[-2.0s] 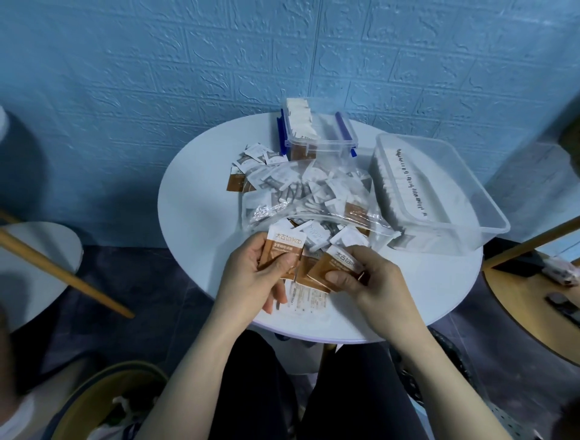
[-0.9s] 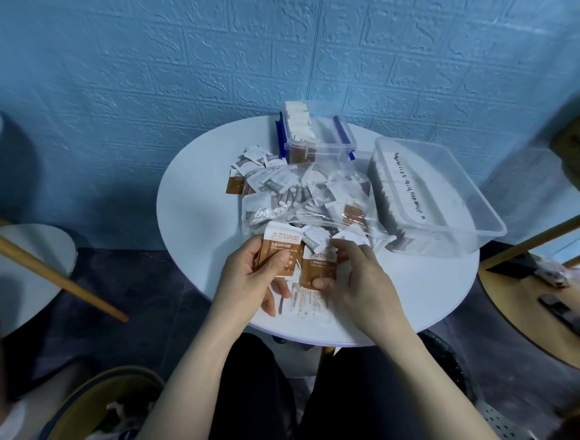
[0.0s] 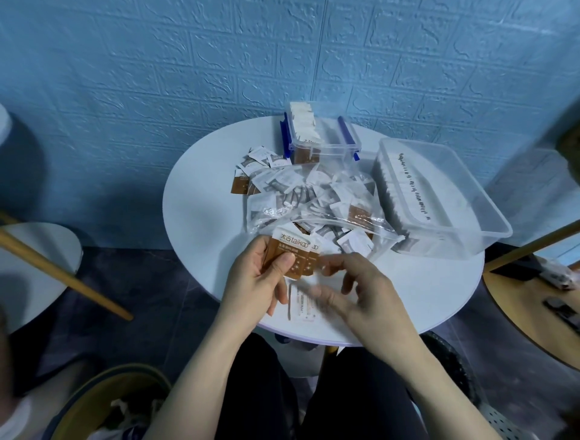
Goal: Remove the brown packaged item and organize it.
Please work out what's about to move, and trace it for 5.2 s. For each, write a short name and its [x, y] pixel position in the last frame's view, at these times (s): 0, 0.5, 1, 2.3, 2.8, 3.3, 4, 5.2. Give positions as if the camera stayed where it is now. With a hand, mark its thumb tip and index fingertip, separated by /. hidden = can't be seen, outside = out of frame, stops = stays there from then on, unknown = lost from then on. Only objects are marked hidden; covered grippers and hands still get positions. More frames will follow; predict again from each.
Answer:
stack of brown sugar packets: [294, 251] [291, 252] [300, 264] [273, 245] [275, 247] [273, 245] [299, 253] [316, 295]
brown sugar packet with white back: [304, 305] [326, 309] [326, 273] hidden hidden hidden hidden hidden
brown sugar packet: hidden hidden hidden [302, 252] [313, 251] [321, 277] [343, 272] hidden
left hand: [289, 254]/[290, 251] [291, 257]/[292, 252] [296, 268]/[298, 259] [274, 245]/[273, 242] [277, 248]/[274, 245] [273, 245]/[271, 244] [302, 258]/[299, 251] [313, 314]/[309, 258]
right hand: [310, 287]/[315, 269] [331, 322]/[338, 319] [330, 261]/[326, 257] [298, 280]/[305, 257] [300, 263]/[321, 251] [323, 276]/[314, 265] [337, 264]/[349, 258] [325, 309]/[337, 288]

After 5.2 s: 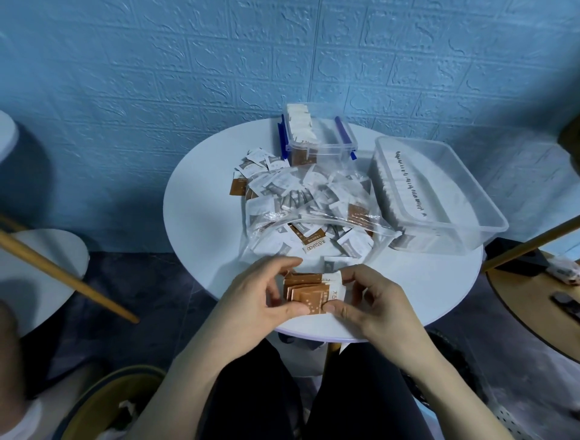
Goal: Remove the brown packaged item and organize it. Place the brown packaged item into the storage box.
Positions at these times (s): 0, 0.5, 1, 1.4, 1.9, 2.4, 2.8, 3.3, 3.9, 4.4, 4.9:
stack of brown sugar packets: [313, 292] [315, 292] [314, 293] [316, 294] [319, 251] [348, 130] [341, 111] [330, 114] [320, 131] [313, 132] [312, 136]
left hand: [310, 310]/[305, 256] [309, 308]/[306, 274] [312, 310]/[307, 279] [310, 310]/[307, 279] [316, 274]/[312, 239] [303, 146]/[300, 120] [309, 137]/[309, 130] [306, 133]/[304, 135] [313, 150]/[310, 143] [310, 153]/[308, 142] [309, 151]/[310, 127]
right hand: [322, 306]/[333, 285] [318, 308]/[321, 276] [314, 310]/[318, 279] [313, 313]/[315, 280] [321, 272]/[329, 231] [349, 145]/[353, 129] [344, 122]/[346, 110] [332, 124]/[337, 113] [327, 142]/[321, 134] [312, 136]/[315, 136] [315, 126]/[318, 134]

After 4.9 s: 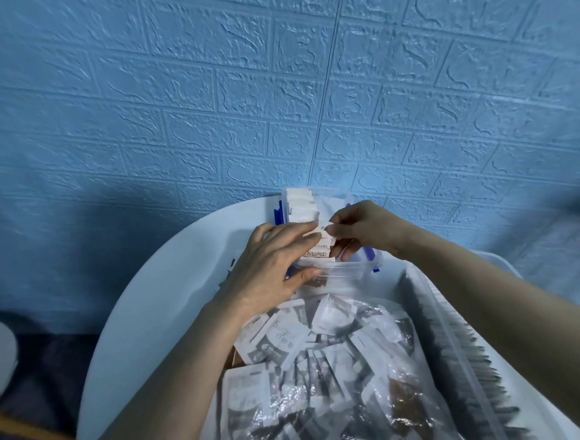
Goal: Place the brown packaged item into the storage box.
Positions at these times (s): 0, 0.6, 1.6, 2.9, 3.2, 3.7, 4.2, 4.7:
stack of brown sugar packets: [322, 243] [324, 249] [324, 256] [338, 255] [329, 254] [331, 213] [328, 211] [326, 206]
left hand: [319, 270]/[319, 233] [321, 268]/[322, 242] [315, 276]/[323, 245] [314, 248]/[316, 232] [321, 258]/[323, 258] [327, 276]/[322, 236] [325, 276]/[322, 241] [322, 277]/[322, 240]
right hand: [326, 229]/[329, 241] [337, 250]/[349, 249] [332, 250]/[351, 259] [339, 233]/[322, 219] [325, 245]/[319, 239] [334, 199]/[331, 200] [327, 195]/[318, 191] [331, 195]/[336, 177]

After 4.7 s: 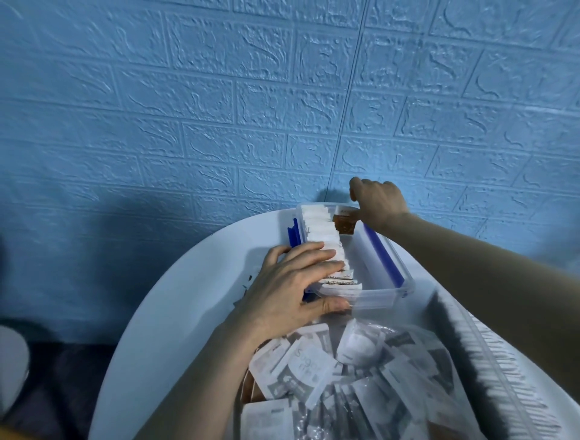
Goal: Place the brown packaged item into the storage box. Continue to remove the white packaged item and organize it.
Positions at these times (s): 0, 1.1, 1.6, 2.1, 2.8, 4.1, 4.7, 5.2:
stack of brown sugar packets: [345, 220] [345, 233] [343, 223] stops
left hand: [348, 301]/[345, 259] [342, 297]/[342, 257] [342, 297]/[342, 255] [343, 296]/[341, 250] outside outside outside outside
right hand: [351, 209]/[356, 190] [346, 237]/[360, 239] [342, 214]/[338, 207] [349, 211]/[349, 198] outside outside outside outside

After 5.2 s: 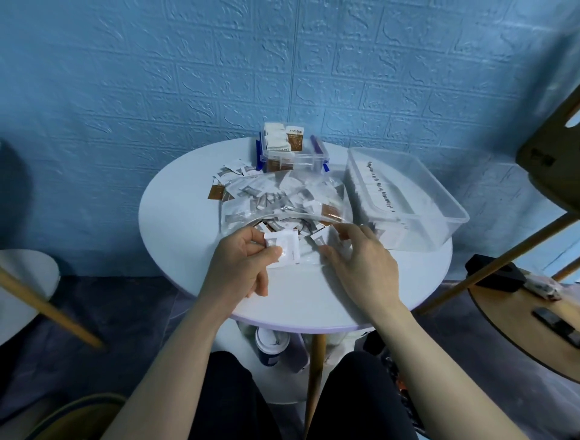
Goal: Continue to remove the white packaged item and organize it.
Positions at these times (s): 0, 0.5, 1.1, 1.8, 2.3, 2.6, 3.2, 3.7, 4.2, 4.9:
stack of white packets: [283, 248] [279, 247] [277, 246] [262, 230] [261, 229] [262, 233] [251, 242] [260, 253] [263, 264] [256, 255]
white packet: hidden hidden hidden hidden [301, 234] [291, 250] [297, 256] [298, 257] [276, 265] hidden
left hand: [277, 248]/[267, 251] [274, 242]/[266, 255] [267, 243]/[256, 255] [259, 229]/[257, 241] [259, 228]/[259, 238] [261, 229]/[260, 240] [251, 242]/[246, 251] [261, 254]/[250, 257] [261, 264]/[256, 253] [254, 258]/[251, 251]
right hand: [323, 241]/[336, 227] [316, 244]/[329, 223] [325, 232]/[338, 233] [305, 221]/[321, 210] [298, 246]/[295, 224] [278, 266]/[284, 238] [315, 242]/[317, 239] [299, 261]/[310, 249] [272, 278]/[287, 285] [297, 252]/[309, 239]

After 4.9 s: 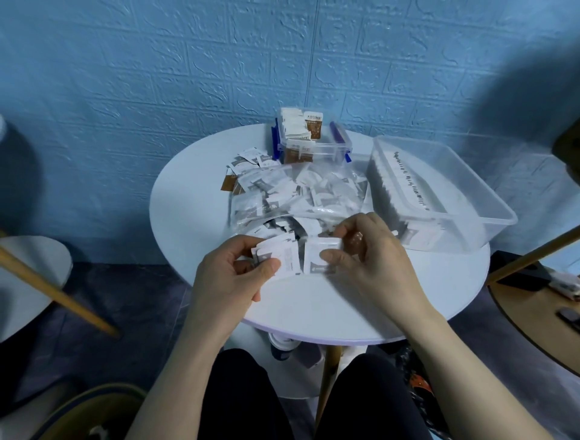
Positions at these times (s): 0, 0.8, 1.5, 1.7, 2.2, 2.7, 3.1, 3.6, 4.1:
stack of white packets: [277, 257] [290, 267] [293, 263] [294, 263] [280, 258] [282, 261] [288, 265] stops
white packet: [322, 255] [300, 274] hidden hidden hidden hidden hidden hidden hidden
white packet: hidden hidden [333, 250] [331, 247] [325, 246] [314, 270] hidden hidden hidden
left hand: [275, 260]/[272, 252] [285, 268]/[279, 258] [288, 276]/[283, 253] [294, 274]/[285, 255] [276, 266]/[277, 251] [285, 275]/[283, 252] [286, 278]/[285, 256] [283, 271]/[284, 252] [287, 277]/[279, 267]
right hand: [322, 254]/[336, 240] [313, 272]/[329, 280] [325, 261]/[329, 242] [321, 253]/[327, 227] [319, 258]/[335, 242] [313, 276]/[325, 274] [296, 276]/[308, 249] [315, 262]/[320, 241] [319, 255]/[323, 209]

